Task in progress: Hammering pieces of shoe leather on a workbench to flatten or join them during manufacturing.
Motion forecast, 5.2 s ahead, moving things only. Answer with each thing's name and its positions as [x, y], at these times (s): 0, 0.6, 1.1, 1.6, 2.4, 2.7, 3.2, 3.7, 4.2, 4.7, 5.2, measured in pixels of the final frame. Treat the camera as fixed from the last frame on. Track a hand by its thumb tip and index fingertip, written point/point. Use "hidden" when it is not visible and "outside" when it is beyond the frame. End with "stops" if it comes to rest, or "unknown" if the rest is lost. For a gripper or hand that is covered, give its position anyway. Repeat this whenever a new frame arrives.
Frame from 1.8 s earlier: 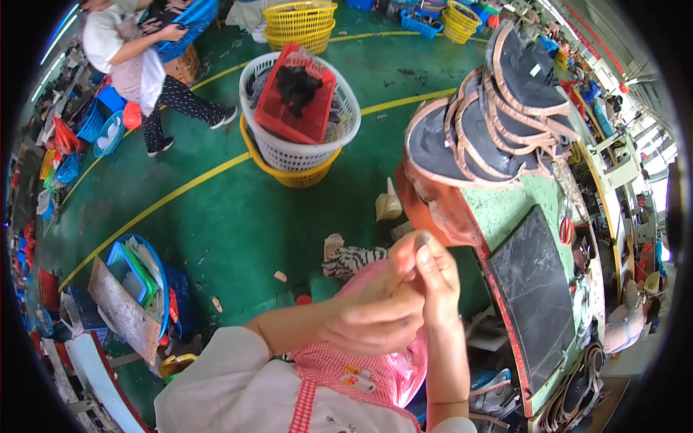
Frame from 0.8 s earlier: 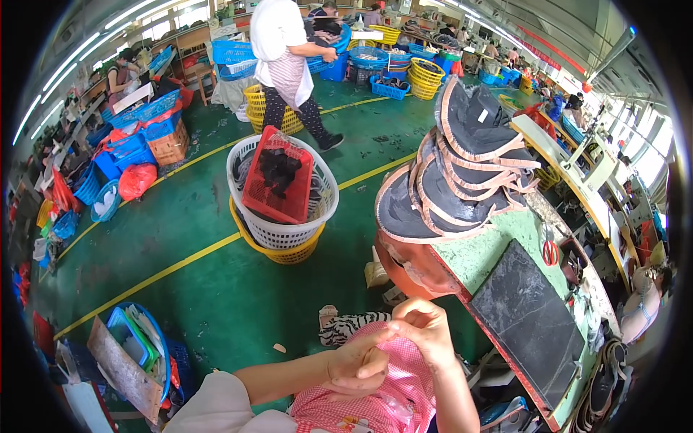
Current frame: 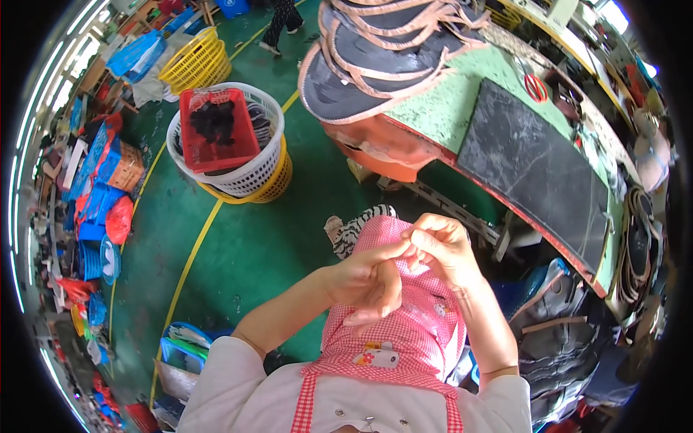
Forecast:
left hand: [398, 236]/[375, 313] [409, 234]/[417, 252] [419, 203]/[436, 193] [519, 191]/[523, 160] [519, 191]/[518, 145] [525, 183]/[521, 140] [519, 174]/[515, 130] [486, 213]/[490, 168] [489, 214]/[491, 173] [492, 213]/[494, 173] [535, 151]/[536, 119]
right hand: [414, 230]/[409, 237] [481, 273]/[474, 288] [463, 305]/[475, 299] [463, 269]/[472, 265] [476, 248]/[486, 245] [484, 247]/[494, 245] [535, 245]/[531, 238] [499, 135]/[522, 118] [499, 98]/[516, 87] [509, 112]/[532, 103] [507, 206]/[509, 188]

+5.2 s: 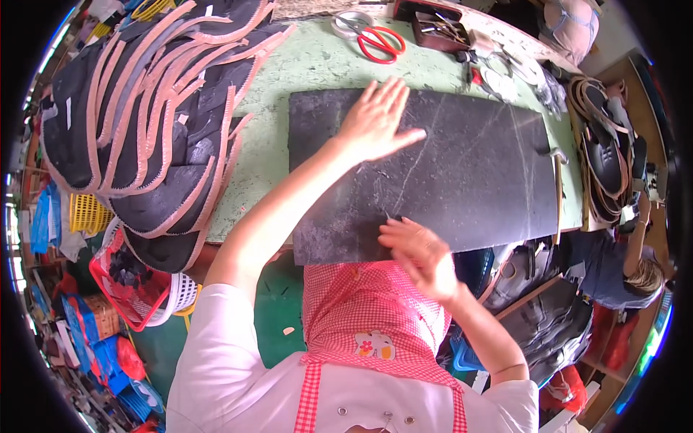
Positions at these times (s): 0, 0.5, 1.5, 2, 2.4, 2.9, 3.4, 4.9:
large stack of black leather pieces: [547, 328] [547, 328] [547, 328] [547, 328] [544, 336] [544, 334] [542, 330] [538, 341]
left hand: [419, 136]/[406, 87] [206, 198]/[234, 233] [305, 293]/[322, 287] [470, 311]/[479, 304] [538, 286]/[542, 257] [544, 294]/[541, 264] [539, 296]/[535, 279] [527, 330]/[526, 320]
right hand: [391, 261]/[386, 235] [287, 329]/[277, 300] [372, 257]/[375, 253] [521, 404]/[520, 401] [516, 378]/[528, 384] [518, 373]/[521, 380] [512, 369]/[517, 373] [516, 387]/[521, 387]

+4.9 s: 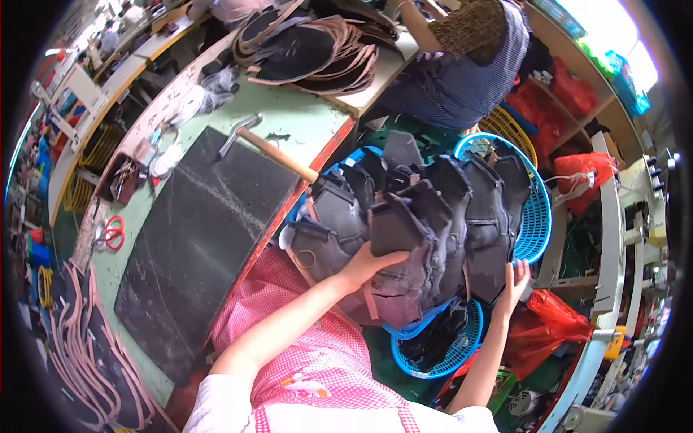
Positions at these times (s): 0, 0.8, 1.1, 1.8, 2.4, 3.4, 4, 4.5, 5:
metal hammer with wooden handle: [265, 147] [265, 147] [265, 147] [265, 147] [265, 147] [271, 145] [274, 144] [175, 156] [174, 185]
large stack of black leather pieces: [446, 229] [485, 219] [301, 104] [149, 158] [143, 157] stops
smaller stack of black leather pieces: [334, 222] [334, 222] [334, 222] [334, 222] [352, 243] [148, 238] [156, 219] [168, 223] [157, 250]
left hand: [401, 252]/[402, 237] [398, 245]/[409, 221] [178, 172]/[197, 156] [92, 176]/[104, 173] [312, 278]/[292, 262] [145, 318]/[109, 305] [154, 245]/[146, 222] [170, 225]/[161, 219] [154, 245]/[144, 234]
right hand: [501, 266]/[511, 255] [567, 294]/[573, 276] [471, 124]/[465, 103] [206, 82]/[207, 90] [398, 248]/[411, 240] [129, 142]/[139, 160] [255, 138]/[265, 125] [187, 161]/[190, 162] [169, 176]/[168, 163]

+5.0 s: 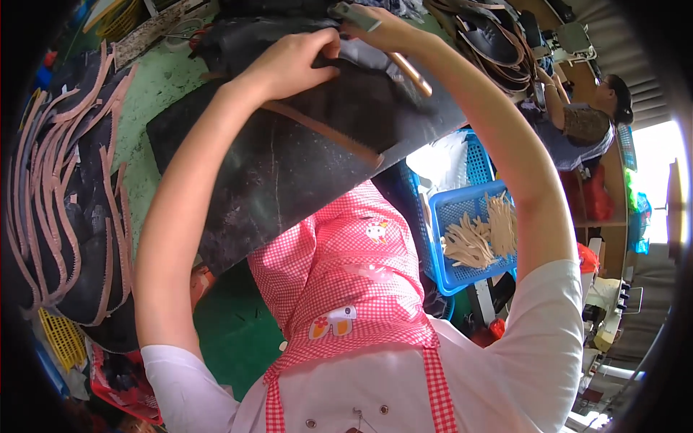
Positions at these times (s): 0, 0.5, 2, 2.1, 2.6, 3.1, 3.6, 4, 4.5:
metal hammer with wooden handle: [379, 41] [484, 92] [447, 206] [452, 204] [434, 175] [433, 150] [424, 170] [422, 160] [415, 174]
smaller stack of black leather pieces: [325, 76] [372, 69] stops
black leather piece with tan trim: [325, 108] [306, 203] [309, 204] [312, 207] [333, 208] [339, 205] [340, 209] [346, 213] [344, 216]
left hand: [350, 69]/[351, 50] [277, 176]/[291, 154] [332, 156]/[334, 147] [339, 157]/[340, 150] [364, 156]/[365, 148] [365, 167]/[363, 160] [358, 168]/[357, 157] [354, 177]/[358, 162] [352, 178]/[357, 166]
right hand: [362, 29]/[361, 18] [452, 94]/[443, 90] [433, 216]/[429, 205] [439, 213]/[433, 199] [417, 189]/[414, 175] [413, 168]/[409, 153] [409, 174]/[404, 161] [407, 175]/[401, 160] [400, 170]/[395, 166]

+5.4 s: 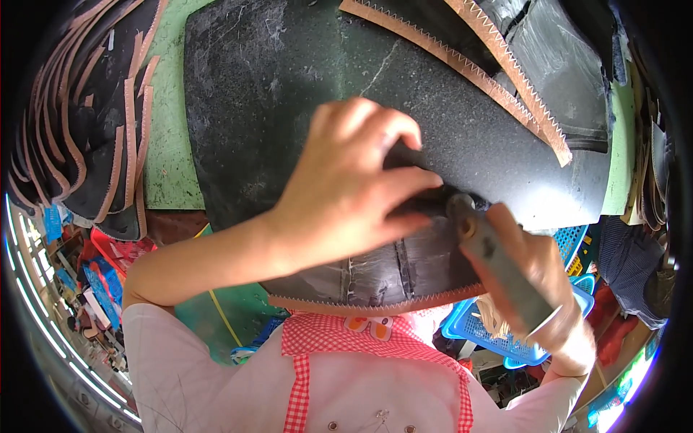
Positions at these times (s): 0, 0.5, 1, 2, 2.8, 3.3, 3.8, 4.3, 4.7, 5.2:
metal hammer with wooden handle: [498, 260] [529, 247] [501, 259] [467, 237] [444, 267] [534, 249] [524, 223] [493, 227] [491, 249] [489, 224]
black leather piece with tan trim: [379, 260] [379, 264] [378, 270] [370, 268] [363, 268] [403, 250] [407, 249] [401, 249] [399, 252] [394, 253]
left hand: [409, 218]/[425, 202] [406, 221]/[417, 213] [391, 225]/[397, 221] [361, 225]/[362, 213] [352, 238]/[357, 229] [419, 202]/[418, 190] [396, 205]/[405, 203] [382, 200]/[394, 186] [367, 217]/[380, 204] [364, 215]/[376, 207]
right hand: [481, 244]/[479, 225] [492, 241]/[507, 225] [469, 246]/[461, 226] [433, 250]/[438, 236] [419, 259]/[418, 246] [495, 247]/[506, 239] [479, 234]/[489, 216] [459, 234]/[465, 222] [455, 232]/[461, 221] [438, 237]/[442, 223]

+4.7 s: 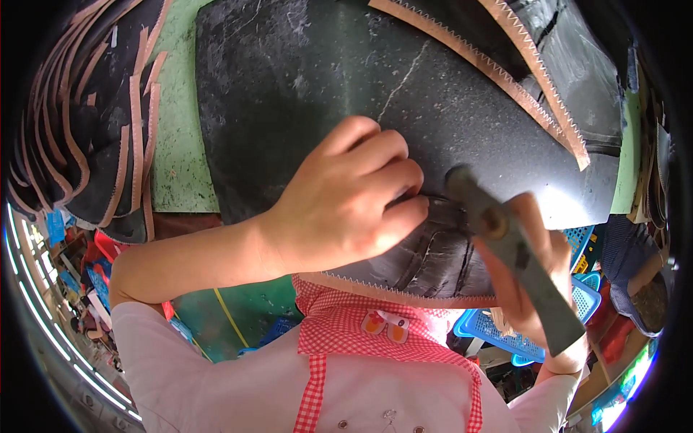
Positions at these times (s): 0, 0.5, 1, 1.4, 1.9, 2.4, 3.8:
metal hammer with wooden handle: [514, 251] [514, 227] [487, 229] [439, 257] [467, 237] [477, 230] [437, 210]
black leather piece with tan trim: [424, 254] [420, 256] [399, 251] [363, 251] stops
left hand: [391, 219]/[407, 207] [389, 217]/[402, 210] [363, 212]/[376, 201] [349, 202]/[357, 193] [347, 205]/[356, 192] [342, 205]/[344, 194] [349, 213]/[349, 184]
right hand: [480, 235]/[486, 224] [465, 239]/[469, 226] [447, 247]/[440, 216] [424, 247]/[419, 227] [427, 228]/[430, 213] [420, 230]/[421, 212] [413, 220]/[414, 204]

